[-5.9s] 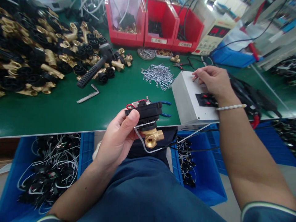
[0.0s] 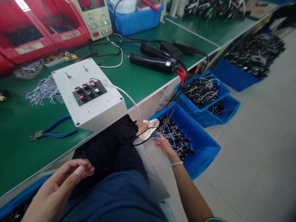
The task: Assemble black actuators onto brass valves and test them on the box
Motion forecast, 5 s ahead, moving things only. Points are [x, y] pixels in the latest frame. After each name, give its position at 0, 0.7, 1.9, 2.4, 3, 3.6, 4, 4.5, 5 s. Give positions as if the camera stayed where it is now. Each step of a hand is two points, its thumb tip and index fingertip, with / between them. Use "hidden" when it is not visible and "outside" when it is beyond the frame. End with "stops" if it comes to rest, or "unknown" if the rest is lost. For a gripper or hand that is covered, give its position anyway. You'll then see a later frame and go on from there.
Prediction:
left hand: [84, 167]/[85, 164] [19, 188]/[37, 179] outside unknown
right hand: [156, 134]/[154, 134] [150, 129]/[151, 129] unknown

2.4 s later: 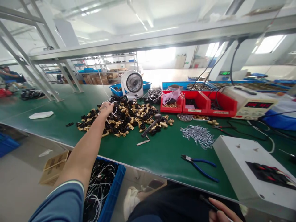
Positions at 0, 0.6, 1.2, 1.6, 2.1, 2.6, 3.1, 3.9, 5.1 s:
black actuator with white cable: [116, 107] [151, 158] [184, 149] [183, 151] [180, 150] [180, 149] [176, 146] [168, 147] [172, 181]
white test lead with black connector: hidden outside outside outside [288, 219] [268, 212] [272, 221] [263, 210] [263, 210]
left hand: [113, 97]/[115, 101] [153, 87]/[156, 93] [186, 194]/[186, 195] outside [195, 202]/[197, 201] [191, 197]/[194, 199] [188, 178]/[183, 175] [166, 154]/[171, 155] [169, 172]/[173, 162]

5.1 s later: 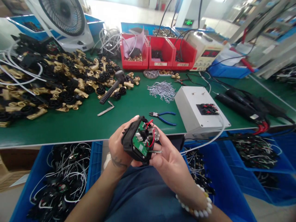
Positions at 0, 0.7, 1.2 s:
black actuator with white cable: [140, 140] [161, 143] [159, 146]
left hand: [137, 132]/[140, 122] [143, 142]/[148, 127] [145, 148]/[146, 135]
right hand: [151, 157]/[147, 121] [177, 139]/[166, 126] [175, 139]/[161, 128]

